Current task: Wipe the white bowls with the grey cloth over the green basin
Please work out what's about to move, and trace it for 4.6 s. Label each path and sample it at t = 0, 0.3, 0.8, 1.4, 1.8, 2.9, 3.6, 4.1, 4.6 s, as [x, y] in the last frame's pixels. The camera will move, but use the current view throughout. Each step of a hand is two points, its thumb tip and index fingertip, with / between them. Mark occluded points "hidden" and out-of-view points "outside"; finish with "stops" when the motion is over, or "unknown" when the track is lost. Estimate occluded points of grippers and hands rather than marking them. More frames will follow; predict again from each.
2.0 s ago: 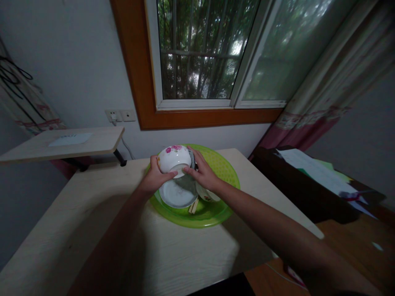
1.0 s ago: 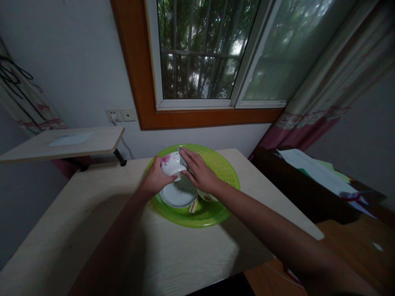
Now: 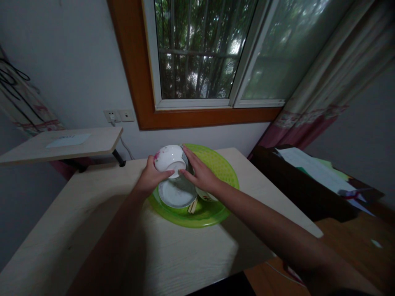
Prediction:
grey cloth: [186, 163] [179, 160] [184, 165] [190, 162] [188, 161] [176, 162] stops
right hand: [180, 173]/[182, 147] [178, 179]/[172, 157] [179, 174]/[180, 148] [181, 168]/[183, 147] [182, 169]/[183, 148] [175, 181]/[167, 161] [176, 179]/[168, 161] [180, 175]/[176, 154] [179, 174]/[173, 155]

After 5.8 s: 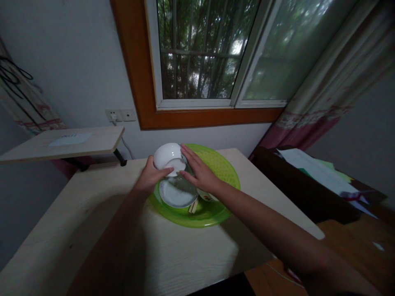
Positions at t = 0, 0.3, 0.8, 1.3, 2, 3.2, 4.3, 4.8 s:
grey cloth: [185, 167] [185, 166] [189, 163] [185, 163] [179, 163] [185, 164] [187, 159] [191, 160]
left hand: [174, 167]/[161, 160] [173, 166]/[161, 157] [175, 170]/[162, 160] [176, 177]/[165, 160] [177, 176]/[166, 165] [175, 167]/[159, 158] stops
right hand: [181, 173]/[181, 149] [180, 173]/[182, 148] [184, 170]/[185, 147] [184, 174]/[181, 152] [178, 181]/[171, 161] [182, 171]/[183, 147] stops

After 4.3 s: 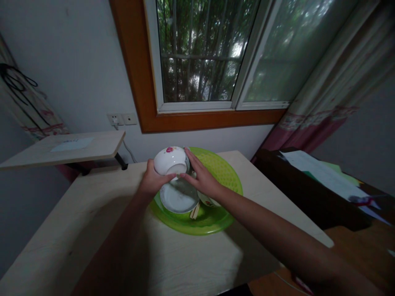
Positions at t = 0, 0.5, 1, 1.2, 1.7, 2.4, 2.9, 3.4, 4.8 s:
white bowl with pink flowers: [170, 162] [172, 163] [173, 167] [173, 168] [171, 170] [171, 165] [169, 167] [170, 166] [171, 164]
grey cloth: [188, 164] [191, 165] [190, 166] [188, 167] [182, 165] [185, 162] [179, 166] [185, 167] [184, 163]
left hand: [176, 174]/[161, 164] [175, 174]/[160, 162] [176, 179]/[162, 166] [177, 180]/[164, 167] [177, 181]/[165, 168] [174, 176]/[163, 164] [176, 178]/[166, 166] [175, 176]/[165, 164] [170, 173]/[172, 160]
right hand: [181, 176]/[185, 150] [183, 172]/[185, 151] [183, 174]/[184, 152] [181, 178]/[181, 153] [180, 180]/[175, 158] [185, 173]/[181, 152] [184, 177]/[181, 155] [187, 169]/[182, 153] [187, 171]/[183, 152]

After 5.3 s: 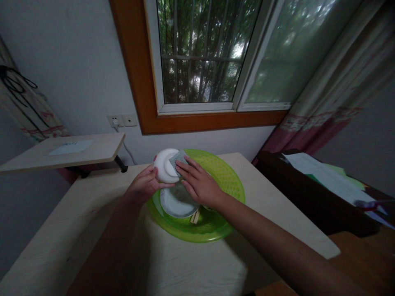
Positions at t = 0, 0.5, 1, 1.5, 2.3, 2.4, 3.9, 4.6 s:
white bowl with pink flowers: [168, 166] [169, 168] [168, 167] [169, 167] [168, 166] [167, 165] [174, 167] [178, 171]
grey cloth: [178, 164] [178, 165] [178, 174] [180, 179] [177, 180] [176, 181] [179, 186] [191, 179]
left hand: [161, 168]/[165, 160] [162, 170]/[167, 164] [162, 169]/[167, 161] [162, 170]/[167, 163] [161, 169]/[165, 162] [161, 169]/[166, 162] [171, 176]/[174, 164] [176, 185]/[179, 176]
right hand: [183, 183]/[174, 168] [181, 189]/[171, 170] [182, 191]/[172, 175] [185, 186]/[175, 171] [183, 190]/[171, 177] [182, 192]/[169, 178] [183, 176]/[184, 159] [184, 179]/[186, 155]

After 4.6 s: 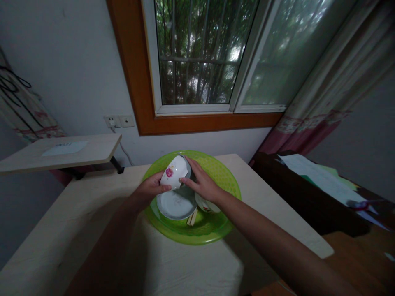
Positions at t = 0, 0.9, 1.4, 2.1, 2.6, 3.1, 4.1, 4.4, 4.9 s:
white bowl with pink flowers: [175, 173] [175, 173] [178, 175] [177, 178] [171, 181] [176, 175] [175, 177] [176, 174] [176, 177]
grey cloth: [188, 181] [187, 179] [187, 188] [188, 187] [178, 170] [190, 185] [188, 180] [191, 183] [191, 183]
left hand: [172, 187]/[176, 177] [170, 188]/[174, 177] [172, 191]/[175, 182] [173, 193]/[174, 187] [170, 190]/[174, 182] [171, 192]/[171, 185] [172, 185]/[173, 179] [169, 186]/[169, 178] [175, 189]/[177, 175]
right hand: [181, 181]/[183, 157] [178, 190]/[183, 154] [178, 192]/[186, 154] [178, 195]/[182, 156] [177, 192]/[171, 168] [179, 192]/[186, 154] [178, 194]/[183, 156] [180, 188]/[186, 154] [179, 193]/[183, 156]

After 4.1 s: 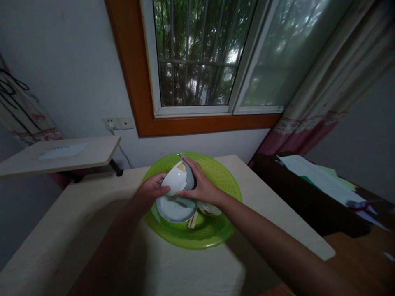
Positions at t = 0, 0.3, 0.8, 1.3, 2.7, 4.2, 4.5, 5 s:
grey cloth: [188, 183] [191, 186] [191, 186] [178, 173] [184, 183] [182, 188] [184, 192] [182, 179]
right hand: [178, 197]/[182, 158] [180, 191]/[186, 156] [179, 196]/[183, 158] [175, 199]/[170, 170] [185, 176]/[180, 159] [185, 175]/[181, 158] [190, 169]/[184, 158] [180, 183]/[179, 160]

